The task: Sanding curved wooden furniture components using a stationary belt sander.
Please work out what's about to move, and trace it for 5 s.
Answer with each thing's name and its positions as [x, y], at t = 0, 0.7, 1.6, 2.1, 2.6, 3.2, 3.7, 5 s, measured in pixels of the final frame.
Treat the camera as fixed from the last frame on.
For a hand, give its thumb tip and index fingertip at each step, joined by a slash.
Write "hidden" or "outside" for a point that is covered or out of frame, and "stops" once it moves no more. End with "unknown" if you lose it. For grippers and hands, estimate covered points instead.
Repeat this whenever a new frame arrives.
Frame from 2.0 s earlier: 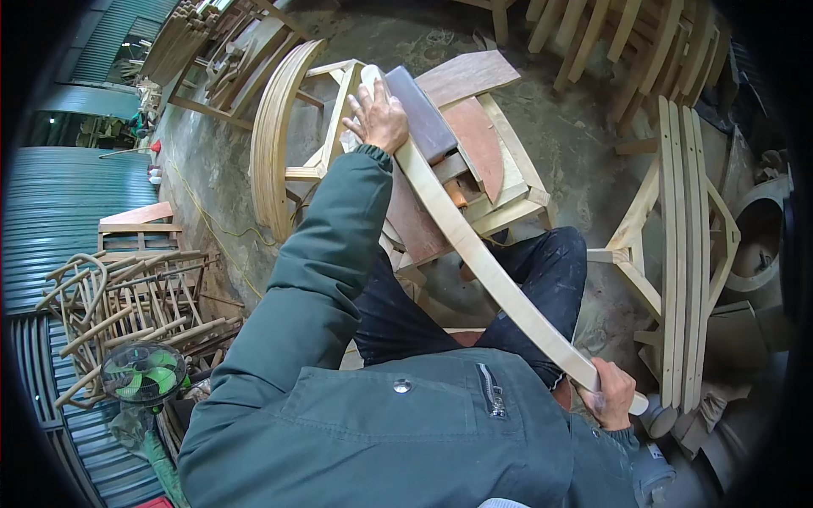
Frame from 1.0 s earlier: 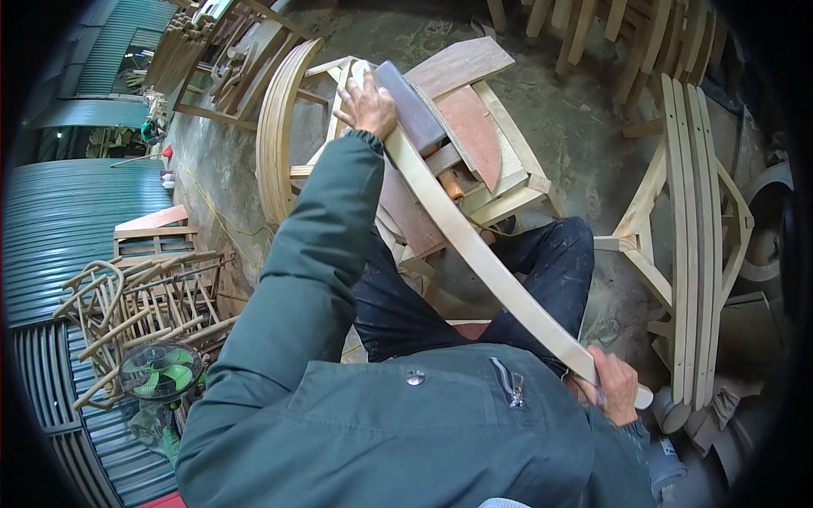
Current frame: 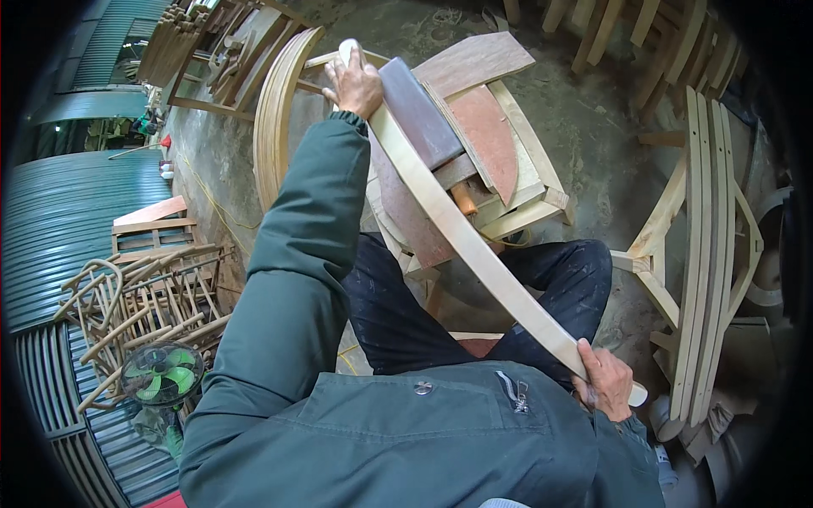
curved light wooden rail: [455, 229] [447, 162] [458, 214] [425, 148] [396, 100] [380, 60] [356, 40] [369, 70]
left hand: [370, 68]/[354, 47] [383, 47]/[362, 28] [420, 113]/[391, 83] [394, 43]/[370, 23] [368, 22]/[370, 22] [369, 8]/outside [360, 9]/[338, 7] [375, 34]/[344, 21]
right hand: [577, 375]/[582, 338] [522, 282]/[527, 232] [564, 374]/[569, 354] [522, 313]/[510, 289] [483, 257]/[461, 224] [444, 164]/[419, 137] [399, 104]/[384, 84] [425, 160]/[401, 136]

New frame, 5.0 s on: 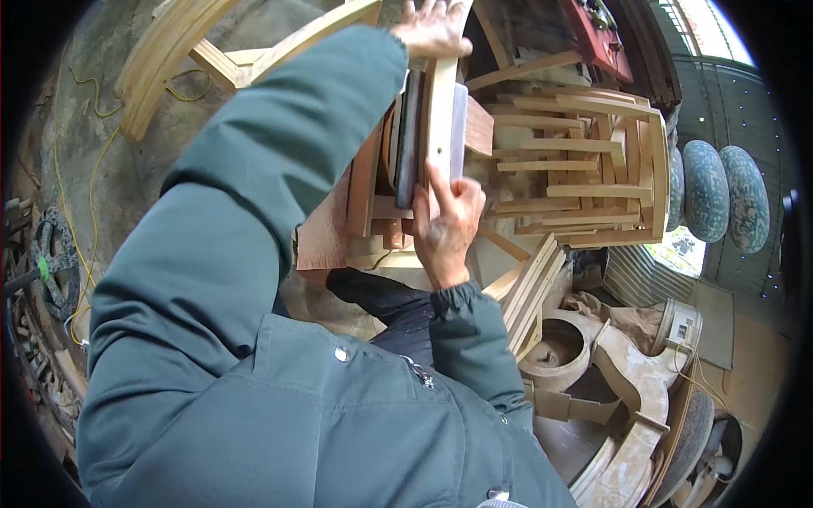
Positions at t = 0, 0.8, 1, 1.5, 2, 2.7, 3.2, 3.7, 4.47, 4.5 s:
curved light wooden rail: [442, 70] [425, 45] [440, 87] [437, 188] [416, 264] [400, 276] [405, 162] [423, 89] [409, 323] [409, 324]
left hand: [461, 42]/[456, 1] [455, 31]/outside [456, 60]/[454, 16] [455, 157]/[455, 101] [441, 137]/[443, 84] [416, 148]/[423, 98] [435, 19]/outside [438, 2]/outside [423, 191]/[426, 140] [424, 196]/[428, 145]
right hand: [421, 194]/[430, 163] [424, 175]/[437, 141] [426, 224]/[441, 195] [421, 326]/[444, 292] [415, 411]/[432, 390] [426, 423]/[436, 400] [419, 349]/[450, 319] [421, 257]/[450, 213] [439, 423]/[449, 402] [439, 425]/[449, 404]

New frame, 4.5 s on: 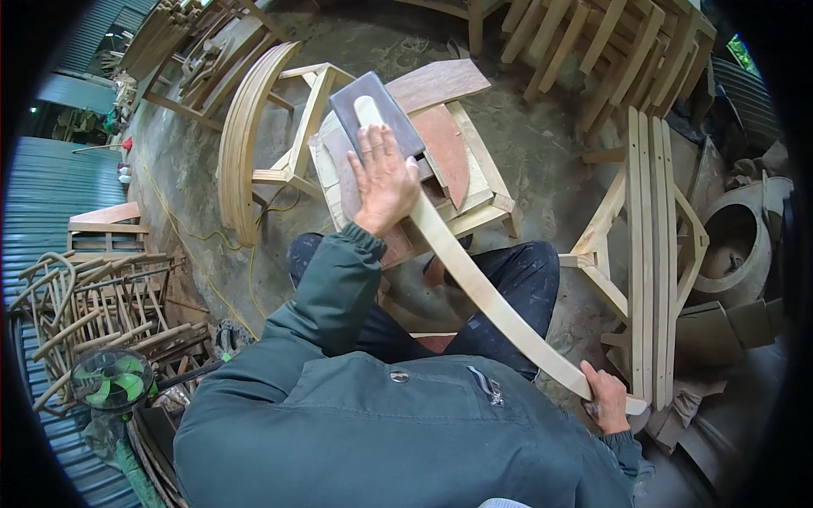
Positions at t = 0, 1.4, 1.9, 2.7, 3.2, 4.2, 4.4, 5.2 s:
curved light wooden rail: [465, 273] [375, 145] [412, 188] [394, 117] [466, 189] [399, 107] [399, 94] [390, 93]
left hand: [409, 160]/[379, 128] [327, 47]/[312, 33] [385, 126]/[367, 99] [388, 94]/[368, 72] [447, 151]/[421, 108] [356, 55]/[348, 46] stops
right hand: [588, 394]/[584, 362] [442, 225]/[431, 181] [513, 338]/[507, 291] [433, 187]/[428, 144] [541, 361]/[560, 323] [426, 185]/[429, 132] [407, 148]/[400, 105] [397, 138]/[376, 95]

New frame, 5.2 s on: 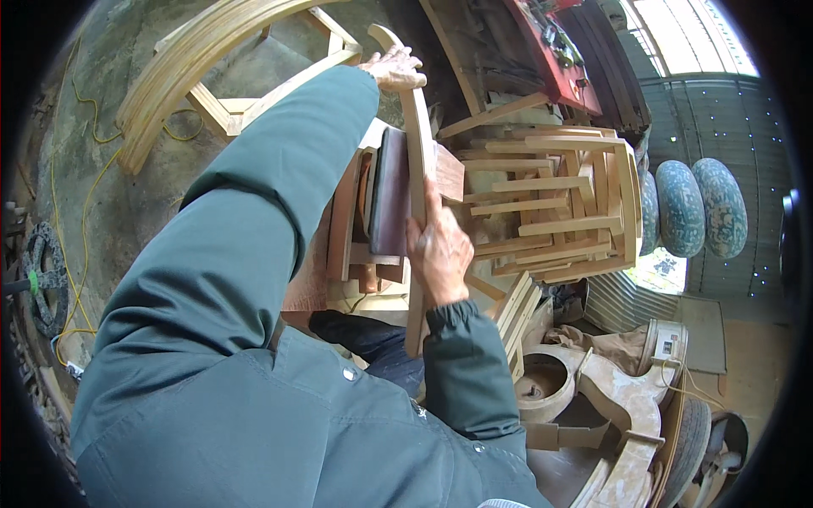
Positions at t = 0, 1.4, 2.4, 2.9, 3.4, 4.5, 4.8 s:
curved light wooden rail: [422, 163] [446, 283] [456, 295] [459, 326] [433, 203] [430, 324] [428, 275]
left hand: [421, 83]/[419, 65] [463, 218]/[455, 176] [473, 253]/[470, 207] [471, 291]/[470, 250] [401, 256]/[403, 205] [450, 213]/[445, 162] [432, 144]/[427, 108]
right hand: [413, 224]/[437, 177] [411, 415]/[447, 378] [423, 418]/[454, 385] [424, 468]/[451, 429] [424, 252]/[450, 210] [401, 446]/[429, 435] [408, 413]/[440, 393]

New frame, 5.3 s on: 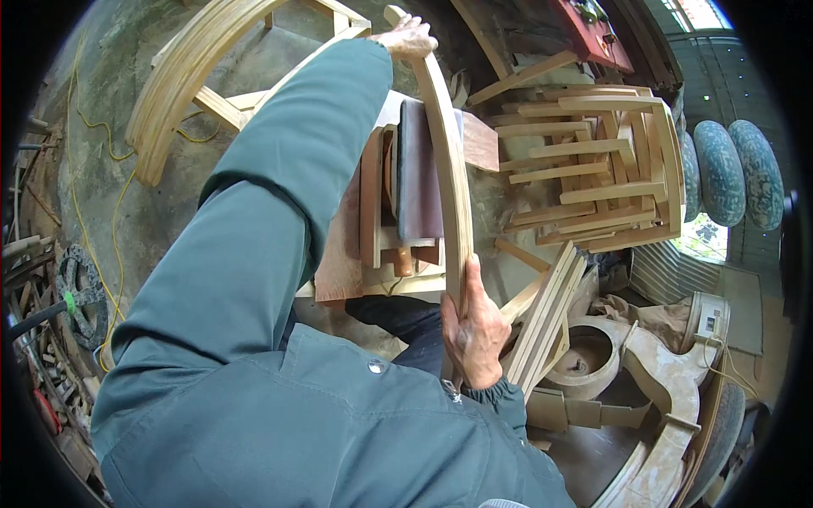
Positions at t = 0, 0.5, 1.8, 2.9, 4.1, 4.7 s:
curved light wooden rail: [452, 171] [441, 110] [453, 199] [429, 66] [422, 68] [419, 68]
left hand: [423, 52]/[427, 49] [431, 45]/[430, 36] [461, 119]/[457, 76] [315, 88]/[298, 69] [334, 97]/[315, 65] [340, 103]/[320, 72]
right hand: [450, 298]/[479, 255] [440, 168]/[461, 126] [436, 338]/[461, 307] [443, 146]/[462, 113] [442, 156]/[458, 122] [450, 177]/[462, 142]

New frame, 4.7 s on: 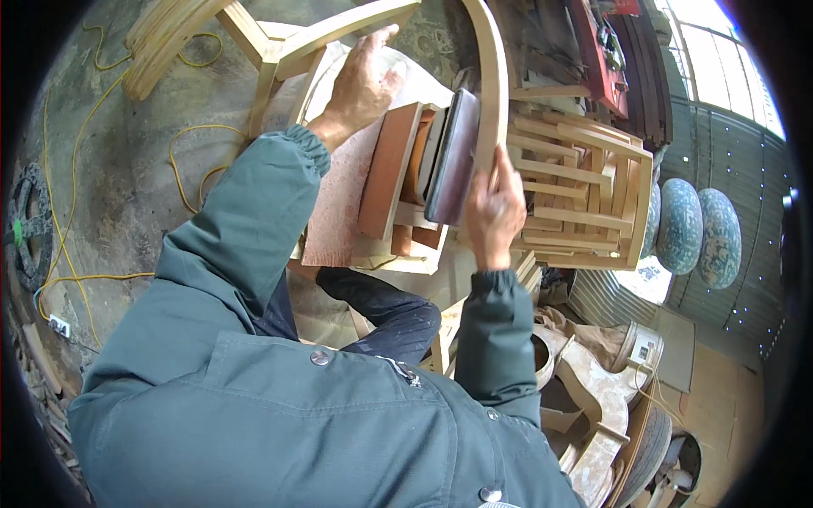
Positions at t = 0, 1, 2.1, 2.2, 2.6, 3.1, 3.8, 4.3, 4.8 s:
curved light wooden rail: [494, 66] [507, 88] [535, 105] [545, 104] [488, 150] [459, 209] [465, 191] [475, 224] [502, 113]
left hand: [402, 66]/[395, 27] [509, 94]/[509, 48] [570, 85]/[578, 41] [564, 76]/[572, 32] [516, 112]/[534, 71] [455, 245]/[479, 208] [485, 151]/[493, 102] [493, 176]/[501, 126] [477, 55]/[471, 45]
right hand: [487, 173]/[506, 145] [478, 175]/[499, 153] [480, 192]/[519, 176] [482, 185]/[521, 170] [437, 241]/[470, 225] [369, 333]/[406, 323] [415, 287]/[454, 263] [433, 323]/[475, 298] [493, 145]/[517, 119]

